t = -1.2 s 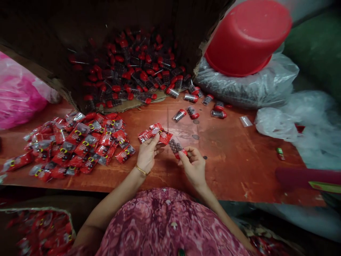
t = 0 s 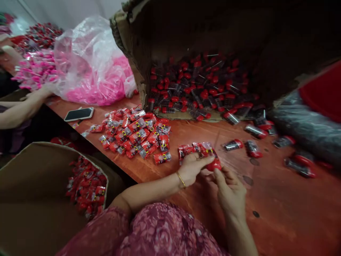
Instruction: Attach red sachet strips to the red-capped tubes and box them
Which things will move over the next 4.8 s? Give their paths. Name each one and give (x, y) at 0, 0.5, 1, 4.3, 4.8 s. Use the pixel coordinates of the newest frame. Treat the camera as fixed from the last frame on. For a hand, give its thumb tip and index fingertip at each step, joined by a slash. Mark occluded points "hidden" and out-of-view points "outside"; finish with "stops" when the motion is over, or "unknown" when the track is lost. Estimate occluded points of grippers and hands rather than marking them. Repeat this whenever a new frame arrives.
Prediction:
red-capped clear tube: (213, 161) (200, 156) (153, 126) (150, 123) (150, 123)
red printed sachet: (207, 151) (199, 149) (153, 125) (150, 123) (150, 123)
red printed sachet: hidden hidden hidden (209, 158) (206, 173)
left hand: (217, 157)/(214, 160) (209, 159)/(207, 162) (165, 133)/(159, 136) (211, 157)/(212, 156) (207, 169)/(208, 172)
right hand: (214, 167)/(214, 166) (207, 165)/(206, 160) (210, 147)/(210, 143) unknown

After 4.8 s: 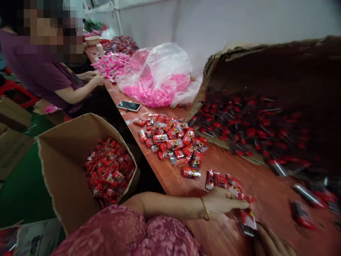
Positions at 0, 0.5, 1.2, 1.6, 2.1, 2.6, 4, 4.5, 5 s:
red-capped clear tube: hidden (259, 241) (253, 206) (256, 224) (251, 217) (256, 216) (252, 211) (254, 209) (255, 208)
red printed sachet: (248, 210) (243, 193) (241, 179) (241, 177) (242, 181) (246, 185) (249, 189) (242, 183) (248, 185)
left hand: (251, 206)/(251, 210) (243, 183)/(243, 189) (246, 176)/(231, 177) (246, 173)/(233, 174) (247, 177)/(234, 178) (253, 182)/(240, 185) (252, 184)/(243, 189) (258, 193)/(247, 186) (267, 195)/(257, 196)

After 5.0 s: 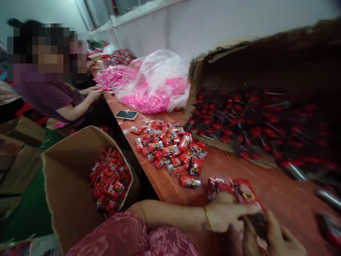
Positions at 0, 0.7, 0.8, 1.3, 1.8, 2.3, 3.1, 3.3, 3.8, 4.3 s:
red-capped clear tube: (258, 220) (245, 195) (237, 187) hidden hidden hidden hidden hidden hidden hidden
red printed sachet: (246, 194) (243, 191) (235, 184) hidden hidden hidden hidden hidden hidden hidden
red-capped clear tube: (330, 229) (330, 229) (330, 229) (329, 221) (319, 246) outside outside (317, 241) outside outside
red printed sachet: hidden hidden hidden hidden (245, 191) (273, 200) (275, 203) (265, 200) (263, 203) (273, 217)
left hand: (266, 207)/(257, 207) (265, 210)/(256, 210) (254, 197)/(247, 200) (240, 174)/(239, 173) (249, 192)/(251, 195) (275, 206)/(265, 200) (287, 213)/(271, 211) (273, 201)/(265, 199) (264, 199)/(264, 202) (279, 213)/(263, 210)
right hand: (238, 215)/(255, 203) (244, 210)/(250, 212) (240, 202)/(242, 205) (324, 225)/(322, 214) (300, 239)/(296, 228) (286, 210)/(268, 214) (287, 218)/(265, 216) (305, 238)/(287, 216) outside/(298, 253) outside

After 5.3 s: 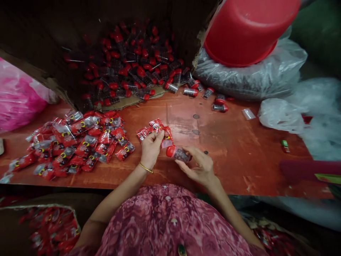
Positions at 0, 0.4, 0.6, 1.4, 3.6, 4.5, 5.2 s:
red-capped clear tube: (178, 154) (177, 155) (179, 154) (178, 155) (159, 133) (98, 176) (98, 176)
red printed sachet: (166, 137) (167, 137) (167, 136) (167, 137) (156, 130) (98, 176) (98, 176)
red-capped clear tube: (220, 100) (220, 100) (220, 100) (220, 100) (220, 100) (190, 130) (194, 124)
right hand: (179, 159)/(181, 148) (179, 161)/(179, 150) (179, 159)/(180, 149) (179, 160)/(180, 150) (163, 139)/(165, 136) (186, 136)/(186, 125) (167, 128)/(166, 136)

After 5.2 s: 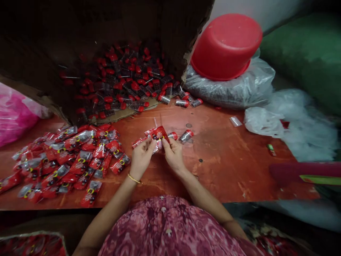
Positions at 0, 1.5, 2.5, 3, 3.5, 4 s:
red-capped clear tube: (172, 137) (175, 157) (168, 152) (164, 149) (159, 148) (159, 149)
red printed sachet: (159, 136) (157, 144) (155, 139) (152, 139) (147, 137) (148, 139)
left hand: (158, 141)/(156, 138) (157, 143)/(158, 149) (162, 144)/(161, 144) (161, 145)/(158, 141) (152, 142)/(158, 149) (156, 140)/(159, 142)
right hand: (162, 139)/(161, 147) (169, 164)/(169, 152) (163, 155)/(165, 145) (159, 153)/(161, 145) (161, 153)/(162, 151) (160, 153)/(160, 151)

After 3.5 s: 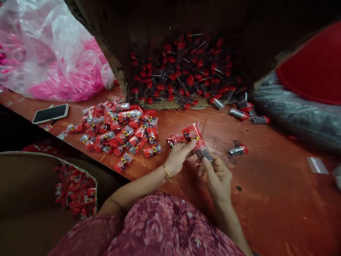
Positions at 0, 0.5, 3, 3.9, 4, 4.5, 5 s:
red-capped clear tube: (203, 152) (202, 153) (200, 155) (207, 160) (211, 162) (214, 164) (229, 160)
red printed sachet: (193, 135) (193, 138) (196, 138) (194, 125) (194, 124) (225, 149) (205, 140)
left hand: (200, 143)/(200, 152) (205, 142)/(203, 145) (205, 147)/(206, 149) (194, 118)/(193, 128) (194, 117)/(193, 126) (230, 135)/(220, 146) (212, 143)/(207, 142)
right hand: (203, 157)/(202, 156) (201, 157)/(199, 155) (196, 159)/(193, 158) (206, 167)/(202, 166) (208, 167)/(204, 167) (207, 167)/(202, 164) (222, 167)/(217, 166)

